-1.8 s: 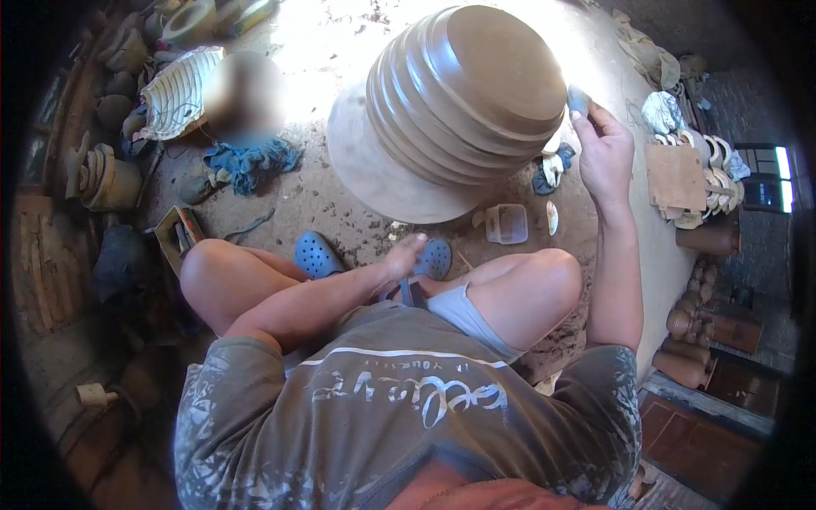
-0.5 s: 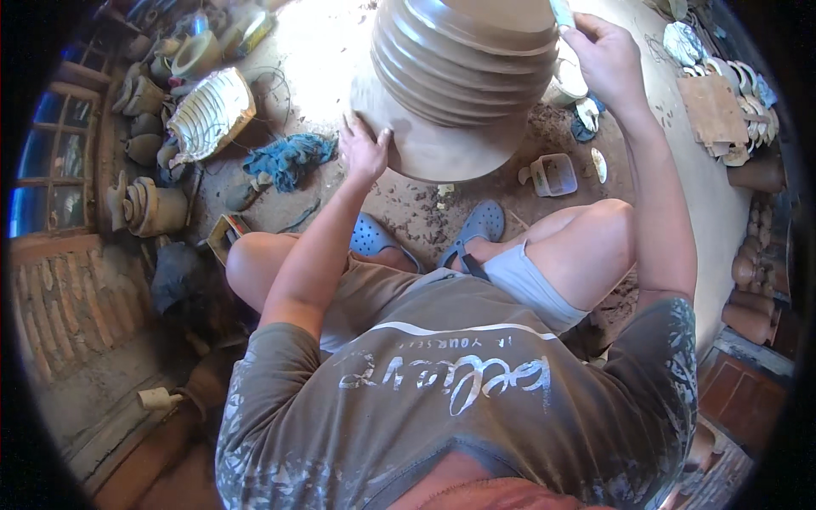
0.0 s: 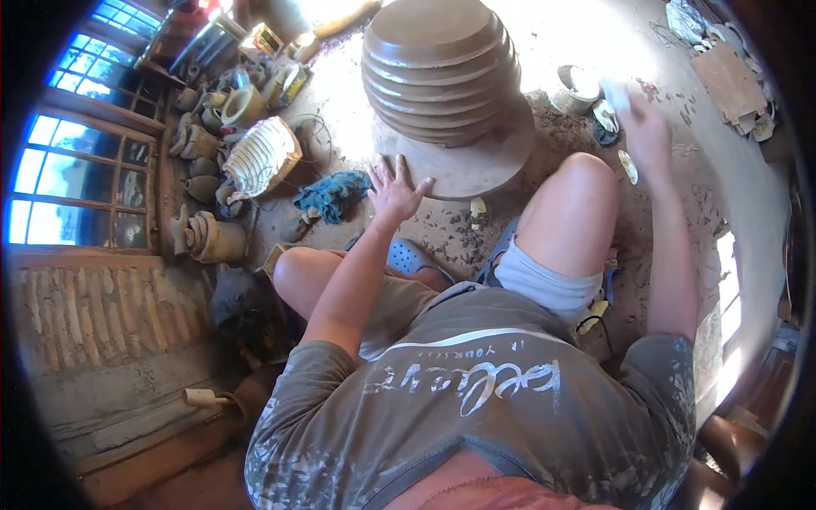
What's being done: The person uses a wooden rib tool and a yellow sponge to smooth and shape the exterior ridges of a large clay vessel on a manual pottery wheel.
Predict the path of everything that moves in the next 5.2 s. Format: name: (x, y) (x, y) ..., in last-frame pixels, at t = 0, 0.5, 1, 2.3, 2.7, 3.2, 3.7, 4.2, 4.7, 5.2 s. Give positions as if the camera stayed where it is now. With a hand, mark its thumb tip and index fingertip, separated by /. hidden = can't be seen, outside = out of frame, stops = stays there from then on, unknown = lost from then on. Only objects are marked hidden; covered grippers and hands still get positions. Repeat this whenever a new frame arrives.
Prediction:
large ridged clay vessel: (440, 70) (440, 70) (440, 70) (449, 73) (450, 83) (453, 84) (448, 88) (441, 86) (444, 84) (441, 76)
round pottery wheel: (453, 140) (453, 140) (453, 140) (468, 126) (434, 140) (440, 142) (449, 146) stops
pale blue rib tool: (616, 96) (546, 299) (546, 301) hidden hidden hidden hidden hidden hidden hidden
yellow smoothing sponge: hidden (593, 312) (593, 312) (628, 197) (490, 195) (504, 195) (503, 213) (506, 205) (508, 228) (518, 221)
left hand: (431, 182)/(396, 156) (437, 225)/(429, 178) (418, 214)/(410, 173) (531, 209)/(528, 224) (481, 203)/(483, 209) (479, 199)/(484, 193) (486, 205)/(485, 207) (489, 203)/(488, 204) (494, 218)/(490, 213) (476, 215)/(464, 206)
right hand: (614, 112)/(613, 102) (551, 318)/(551, 314) (561, 293)/(567, 284) (644, 200)/(647, 202) (517, 183)/(516, 163) (503, 197)/(495, 194) (502, 217)/(499, 210) (530, 200)/(529, 194) (505, 230)/(506, 225) (518, 222)/(519, 214)

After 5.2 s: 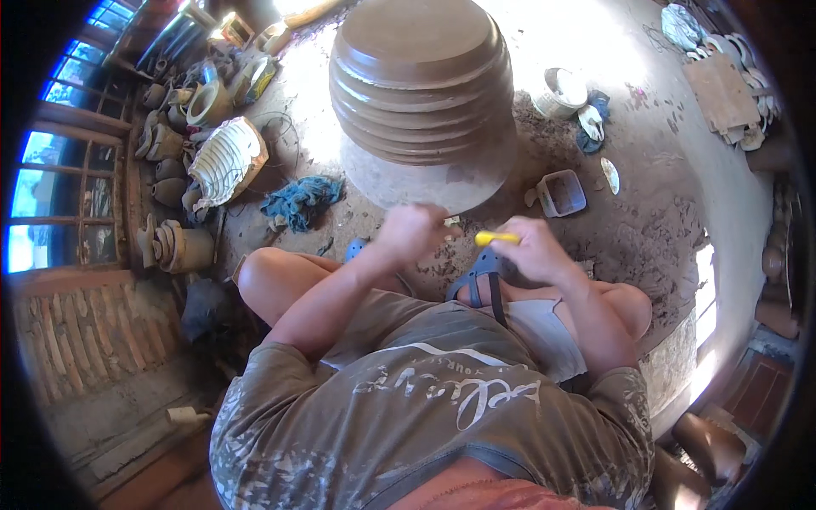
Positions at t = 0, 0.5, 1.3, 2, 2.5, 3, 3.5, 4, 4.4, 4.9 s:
large ridged clay vessel: (421, 79) (397, 83) (383, 99) (415, 99) (426, 95) (424, 91) stops
round pottery wheel: (428, 156) (427, 157) (444, 168) (431, 165) stops
yellow smoothing sponge: (496, 238) (568, 174) (585, 177) (601, 180) (499, 187) (475, 173) (510, 159) (504, 164) (508, 182) (508, 177)
left hand: (452, 234)/(439, 224) (401, 226)/(382, 183) (400, 223)/(375, 181) (405, 223)/(374, 175) (416, 221)/(385, 178) (412, 219)/(383, 175) (413, 219)/(383, 175) (413, 221)/(384, 175) (428, 222)/(395, 181) (439, 234)/(413, 190)
right hand: (497, 244)/(498, 234) (569, 176)/(568, 176) (620, 260)/(618, 262) (584, 175)/(586, 175) (478, 170)/(481, 163) (472, 163)/(460, 153) (494, 151)/(497, 145) (480, 148)/(488, 150) (488, 164)/(491, 146) (487, 168)/(496, 139)

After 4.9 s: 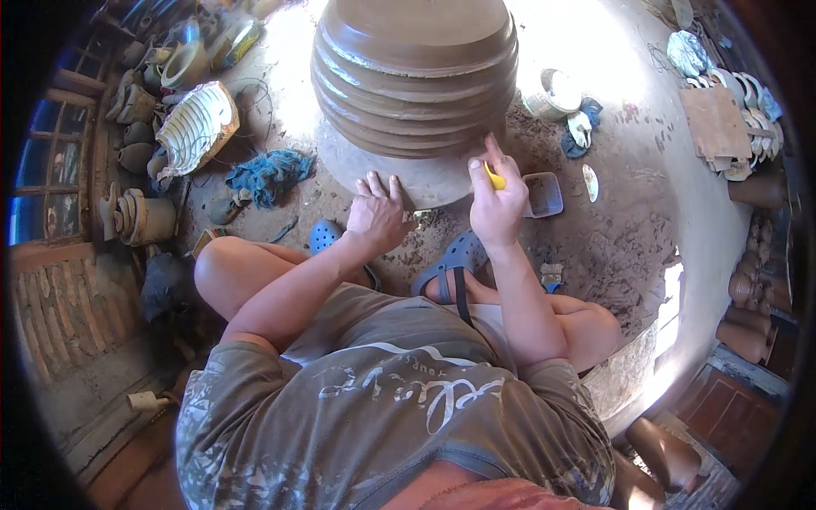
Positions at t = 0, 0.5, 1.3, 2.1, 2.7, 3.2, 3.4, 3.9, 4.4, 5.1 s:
large ridged clay vessel: (414, 74) (416, 65) (420, 79) (422, 80) (422, 67) (445, 57) (412, 63) (398, 74) (420, 66) (421, 61)
round pottery wheel: (411, 150) (412, 146) (413, 154) (410, 153) (425, 146) (446, 141) (444, 147) (413, 157) (407, 145) (407, 144)
yellow smoothing sponge: (495, 177) (537, 198) (479, 207) (460, 228) (556, 184) (561, 179) (563, 177) (568, 173) (570, 95) (542, 73)
left hand: (411, 225)/(388, 176) (426, 233)/(410, 206) (479, 228)/(482, 233) (444, 233)/(446, 241) (358, 180)/(340, 145) (400, 227)/(388, 197) (351, 171)/(338, 152) (327, 167)/(337, 169) (319, 146)/(331, 151) (396, 198)/(400, 209)
right hand: (474, 165)/(488, 136) (515, 189)/(519, 189) (521, 179)/(496, 179) (461, 234)/(468, 229) (553, 188)/(554, 189) (540, 195)/(538, 199) (537, 200)/(534, 203) (570, 170)/(566, 170) (568, 105)/(562, 96) (533, 76)/(529, 58)

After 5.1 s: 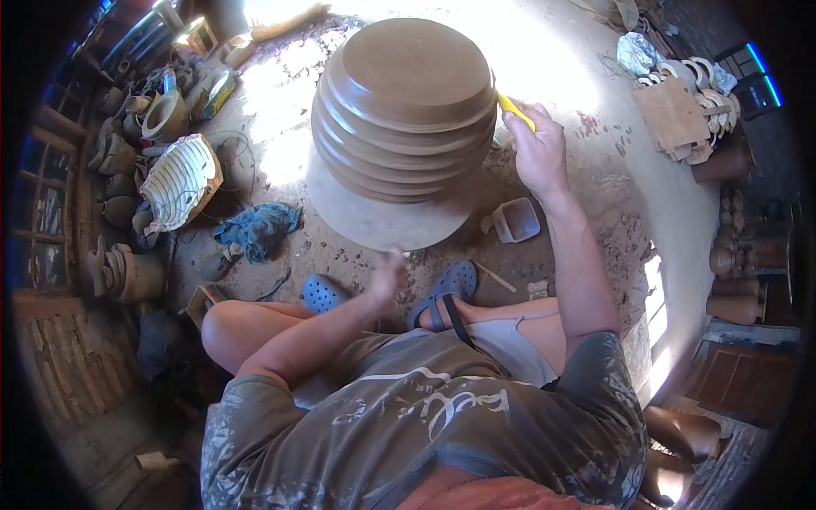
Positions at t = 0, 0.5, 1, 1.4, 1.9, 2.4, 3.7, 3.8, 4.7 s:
large ridged clay vessel: (404, 110) (410, 114) (422, 108) (414, 109) (429, 115) (419, 108) (414, 135) (415, 134) (413, 115)
yellow smoothing sponge: (515, 112) (516, 124) (523, 124) (513, 117) (528, 128) (515, 123) (510, 127) (510, 131) (502, 141)
left hand: (386, 241)/(389, 251) (391, 244)/(400, 253) (408, 247)/(410, 254) (347, 227)/(353, 229) (371, 231)/(372, 237) (393, 243)/(398, 253) (327, 211)/(337, 217) (380, 240)/(391, 246) (367, 229)/(376, 233)
right hand: (508, 116)/(502, 99) (507, 128)/(500, 114) (512, 126)/(508, 112) (504, 120)/(498, 106) (518, 131)/(516, 115) (505, 127)/(501, 115) (501, 129)/(500, 114) (499, 132)/(499, 116) (492, 142)/(492, 121)

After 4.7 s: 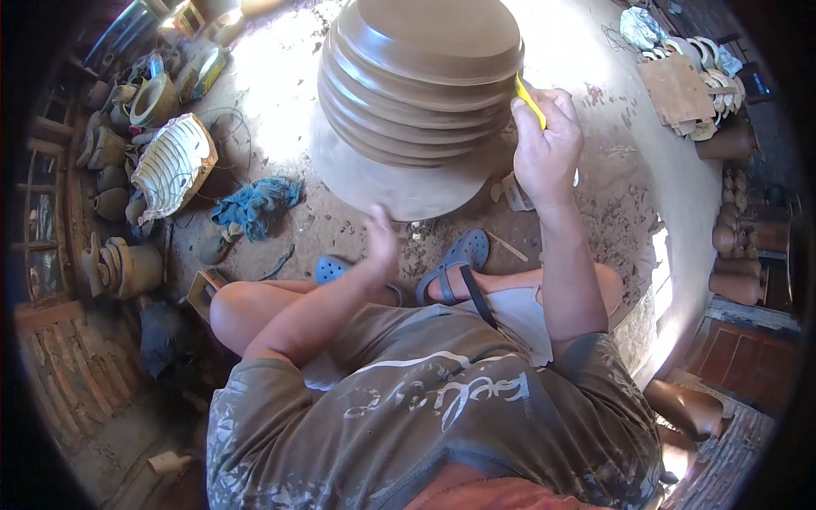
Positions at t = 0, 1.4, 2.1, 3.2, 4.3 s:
yellow smoothing sponge: (529, 102) (529, 116) (539, 117) (536, 107) (537, 120)
left hand: (376, 198)/(384, 203) (380, 207)/(390, 214) (325, 171)/(347, 173) (361, 197)/(369, 203) (370, 197)/(380, 211)
right hand: (519, 102)/(518, 81) (521, 115)/(518, 101) (529, 114)/(528, 99) (525, 106)/(522, 96) (525, 118)/(526, 107)

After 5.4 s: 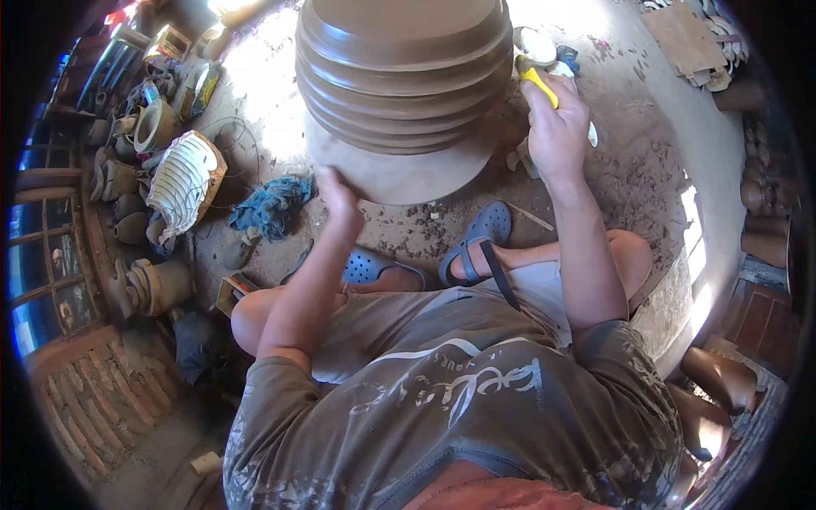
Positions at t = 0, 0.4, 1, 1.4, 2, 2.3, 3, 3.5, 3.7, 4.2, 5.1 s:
large ridged clay vessel: (403, 69) (401, 68) (405, 73) (411, 69) (413, 65) (412, 71) (401, 64) (386, 58) (386, 58) (386, 58) (410, 76)
yellow smoothing sponge: (539, 85) (524, 84) (526, 105) (529, 101) (527, 94) (532, 100) (514, 100) (571, 71) (519, 133) (527, 106) (528, 103)
left hand: (328, 166)/(344, 168) (316, 165)/(335, 169) (372, 187)/(375, 190) (348, 176)/(359, 180) (388, 186)/(400, 190) (318, 168)/(331, 164) (321, 153)/(313, 160) (334, 167)/(323, 171) (316, 155)/(311, 160) (316, 152)/(323, 153) (412, 195)/(413, 206)
right hand: (526, 85)/(524, 74) (510, 84)/(509, 74) (514, 101)/(511, 90) (517, 99)/(515, 87) (513, 95)/(510, 85) (516, 100)/(513, 92) (503, 98)/(503, 85) (589, 71)/(568, 65) (517, 137)/(518, 140) (530, 115)/(523, 115) (520, 105)/(511, 90)

